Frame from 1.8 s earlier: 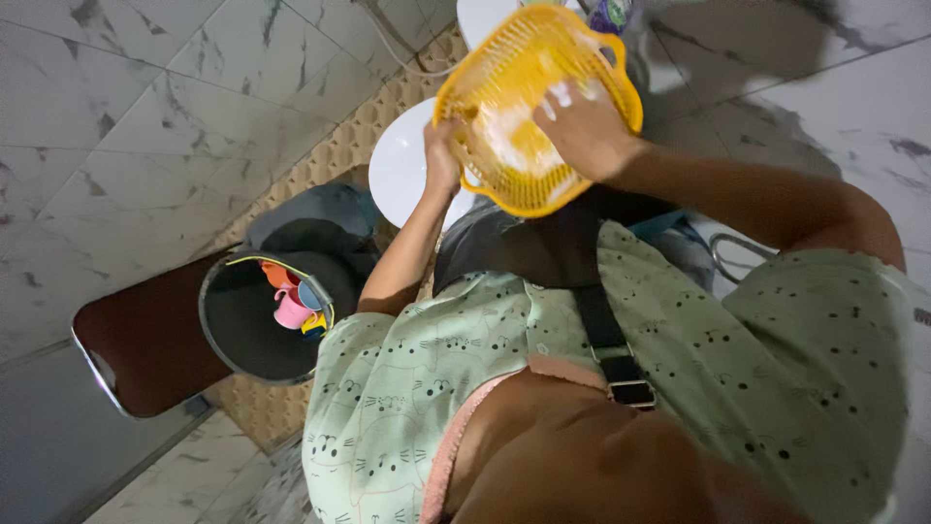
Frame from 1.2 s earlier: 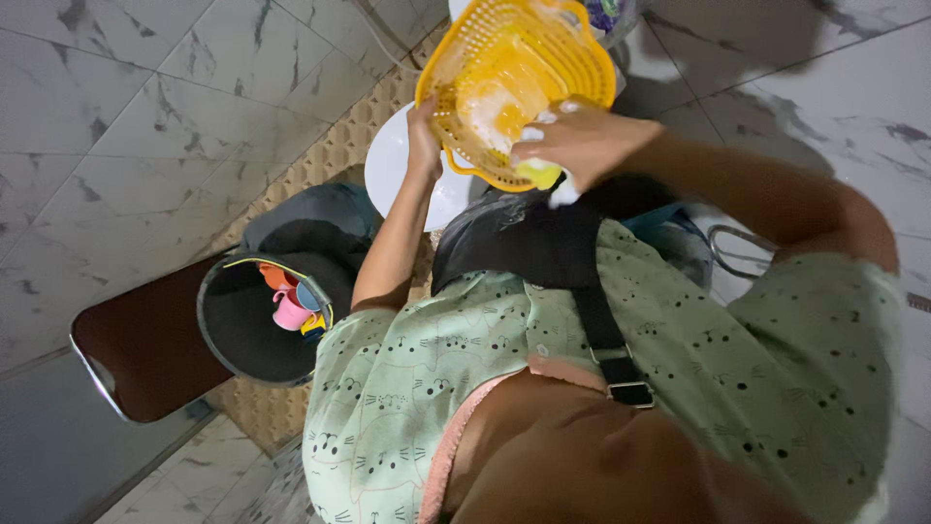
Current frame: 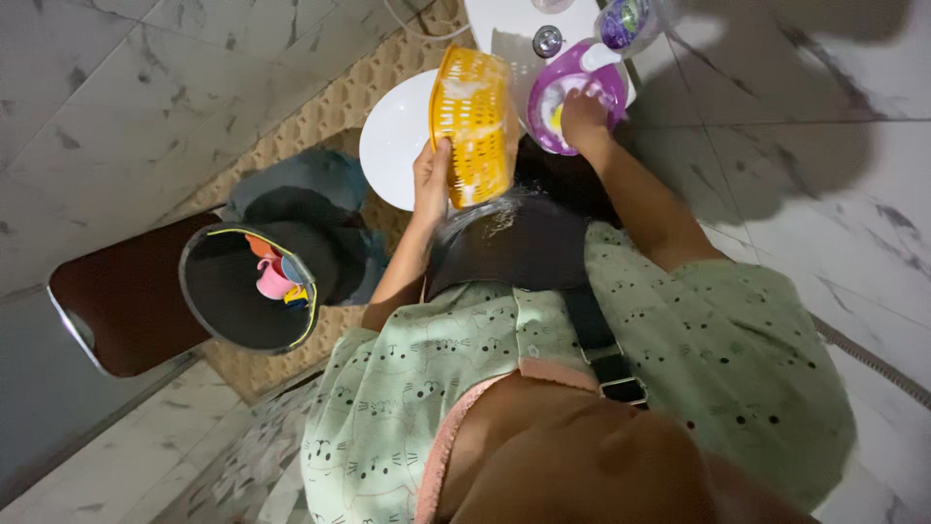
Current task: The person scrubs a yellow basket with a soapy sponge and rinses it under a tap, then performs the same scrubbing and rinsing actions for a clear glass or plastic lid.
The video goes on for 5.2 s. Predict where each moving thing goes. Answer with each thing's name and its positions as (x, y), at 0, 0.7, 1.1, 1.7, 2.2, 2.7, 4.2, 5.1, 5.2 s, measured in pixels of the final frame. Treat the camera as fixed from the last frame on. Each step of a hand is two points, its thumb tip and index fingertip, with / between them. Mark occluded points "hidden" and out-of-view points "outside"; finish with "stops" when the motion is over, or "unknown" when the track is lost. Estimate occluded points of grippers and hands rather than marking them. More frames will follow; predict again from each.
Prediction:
yellow plastic basket: (471, 125) (501, 100) (510, 92) (494, 94) (504, 184) (486, 158) (492, 134) (469, 133) (474, 115)
yellow sponge: (559, 116) (520, 121) (515, 144) (609, 79) (522, 176) (554, 104) (571, 95) (582, 128) (530, 163)
left hand: (442, 144)/(460, 135) (486, 118)/(497, 87) (470, 108)/(505, 92) (422, 134)/(446, 105) (469, 197)/(480, 191) (436, 184)/(453, 178) (467, 208)/(463, 174) (382, 137)/(416, 106) (403, 129)/(425, 103)
right hand: (567, 111)/(571, 94) (516, 140)/(527, 85) (497, 127)/(498, 96) (592, 87)/(595, 62) (490, 178)/(496, 171) (520, 128)/(518, 109) (548, 99)/(561, 77) (551, 133)/(578, 101) (509, 159)/(522, 132)

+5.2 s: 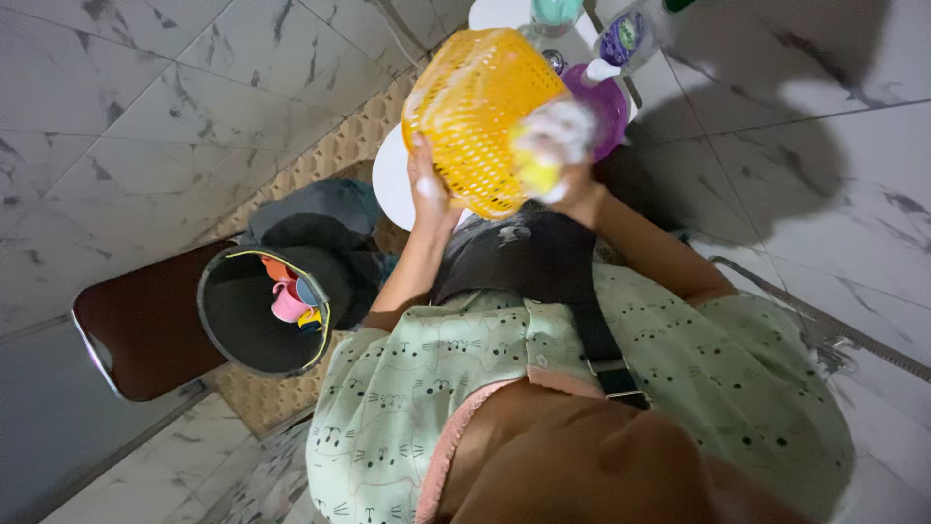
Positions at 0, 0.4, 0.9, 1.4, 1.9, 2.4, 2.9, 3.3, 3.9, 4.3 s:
yellow plastic basket: (483, 119) (469, 130) (489, 137) (483, 158) (452, 268) (534, 332) (670, 369) (702, 349) (701, 352) (713, 329)
yellow sponge: (538, 163) (580, 141) (577, 112) (575, 119) (573, 139) (573, 139) (573, 139) (573, 139) hidden hidden
left hand: (416, 133)/(436, 111) (398, 147)/(418, 130) (443, 162)/(459, 150) (452, 193)/(468, 193) (424, 282)/(432, 287) (510, 331)/(517, 332) (668, 348)/(678, 348) (693, 331)/(701, 331) (686, 329)/(699, 330) (673, 300)/(682, 308)
right hand: (518, 156)/(529, 129) (559, 143)/(565, 126) (567, 147)/(565, 118) (569, 150)/(574, 124) (498, 285)/(503, 272) (579, 359)/(590, 351) (818, 382)/(842, 395) (861, 386)/(865, 380) (714, 319)/(715, 306) (728, 376)/(725, 360)

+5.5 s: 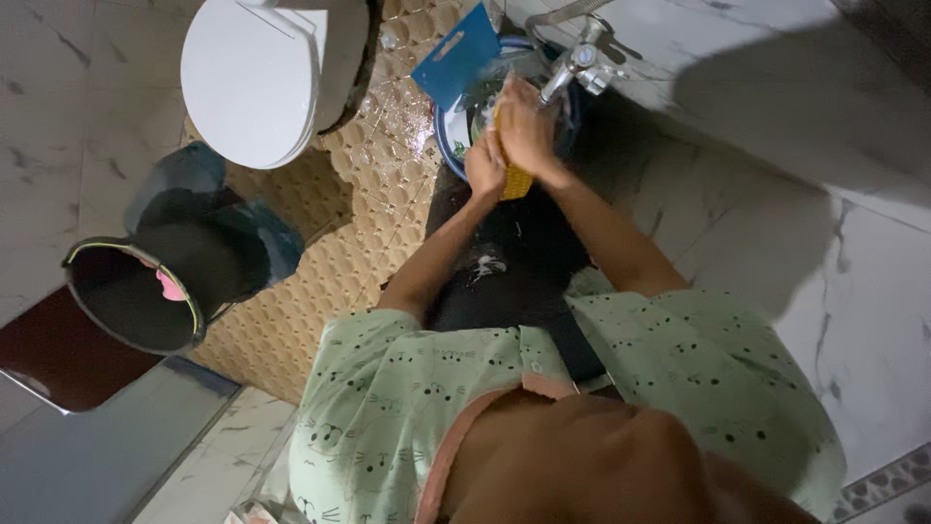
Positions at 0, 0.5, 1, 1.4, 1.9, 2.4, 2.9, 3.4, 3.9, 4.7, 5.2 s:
yellow plastic basket: (512, 163) (514, 157) (503, 111) (519, 138) (523, 140) (576, 148) (564, 160) (510, 146) (481, 130) (515, 148) (491, 131)
left hand: (492, 128)/(502, 134) (495, 122)/(496, 147) (447, 104)/(464, 98) (459, 99)/(481, 100) (479, 87)/(485, 107) (537, 116)/(540, 88) (559, 121)/(541, 124) (484, 134)/(483, 144) (433, 122)/(452, 122) (495, 119)/(498, 125) (440, 139)/(442, 116)
right hand: (511, 107)/(508, 102) (521, 91)/(520, 74) (519, 155)/(512, 124) (581, 113)/(554, 111) (587, 111)/(557, 112) (641, 144)/(605, 138) (634, 132)/(599, 143) (539, 102)/(538, 97) (491, 142)/(489, 102) (532, 131)/(545, 140) (534, 155)/(538, 151)

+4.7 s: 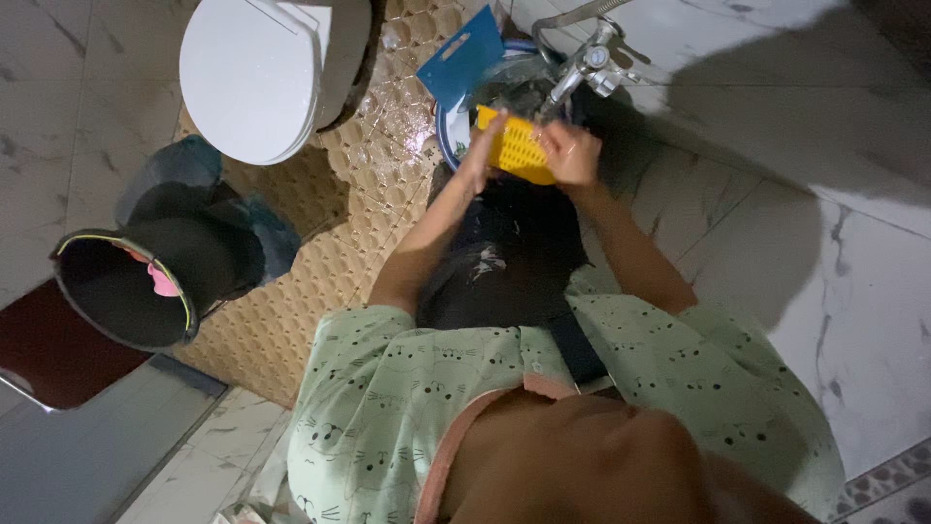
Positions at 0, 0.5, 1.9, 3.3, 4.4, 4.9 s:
yellow plastic basket: (519, 147) (495, 130) (534, 146) (511, 154) (517, 152) (415, 189)
left hand: (500, 117)/(501, 124) (444, 137)/(445, 114) (497, 120)/(502, 90) (460, 156)/(457, 126) (475, 163)/(482, 163) (363, 201)/(392, 184)
right hand: (537, 129)/(549, 139) (539, 154)/(542, 149) (577, 123)/(577, 98) (531, 118)/(524, 98) (533, 157)/(583, 87) (448, 186)/(456, 185)

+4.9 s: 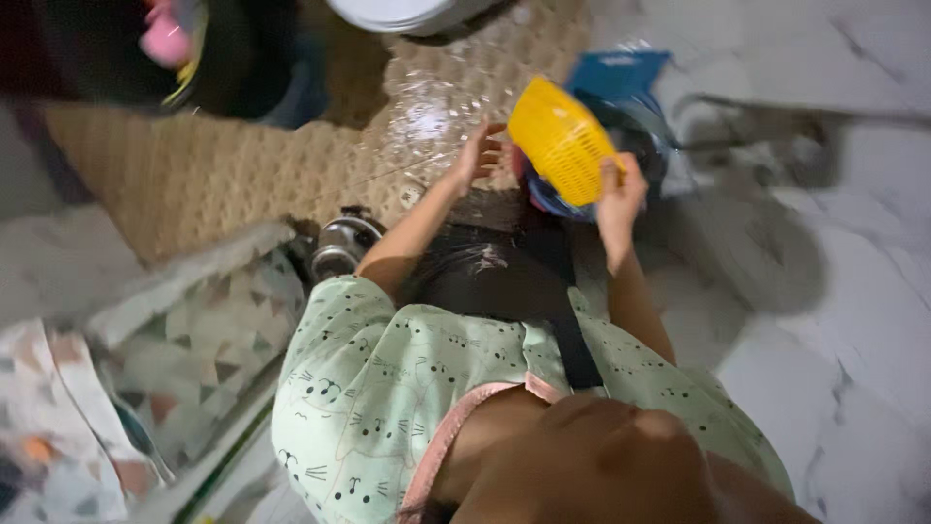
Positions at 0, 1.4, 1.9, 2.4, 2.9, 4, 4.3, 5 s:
yellow plastic basket: (563, 141) (89, 226) outside outside outside outside outside outside
white perforated bowl: hidden hidden hidden (84, 422) (84, 422) outside outside outside
left hand: (484, 118)/(504, 125) (153, 247)/(135, 245) outside (8, 357)/(15, 365) outside/(19, 442) outside outside outside
right hand: (599, 160)/(598, 164) (36, 161)/(59, 166) outside outside outside outside outside outside

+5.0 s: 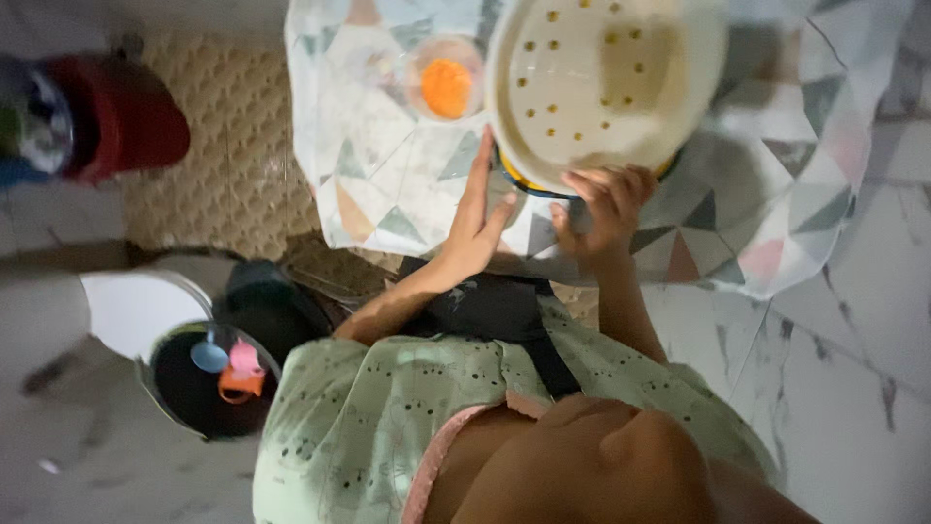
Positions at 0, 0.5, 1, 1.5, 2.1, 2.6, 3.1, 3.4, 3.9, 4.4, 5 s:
white perforated bowl: (604, 80) (588, 109) (588, 109) hidden hidden hidden hidden hidden hidden hidden hidden
clear glass lid: hidden hidden hidden hidden hidden hidden (2, 125) outside outside outside outside
left hand: (513, 197)/(485, 131) (385, 233)/(351, 181) (115, 245)/(65, 213) (25, 268)/outside outside outside outside outside outside outside outside
right hand: (556, 203)/(565, 178) (421, 227)/(427, 225) (128, 236)/(108, 231) outside outside outside outside outside outside outside outside

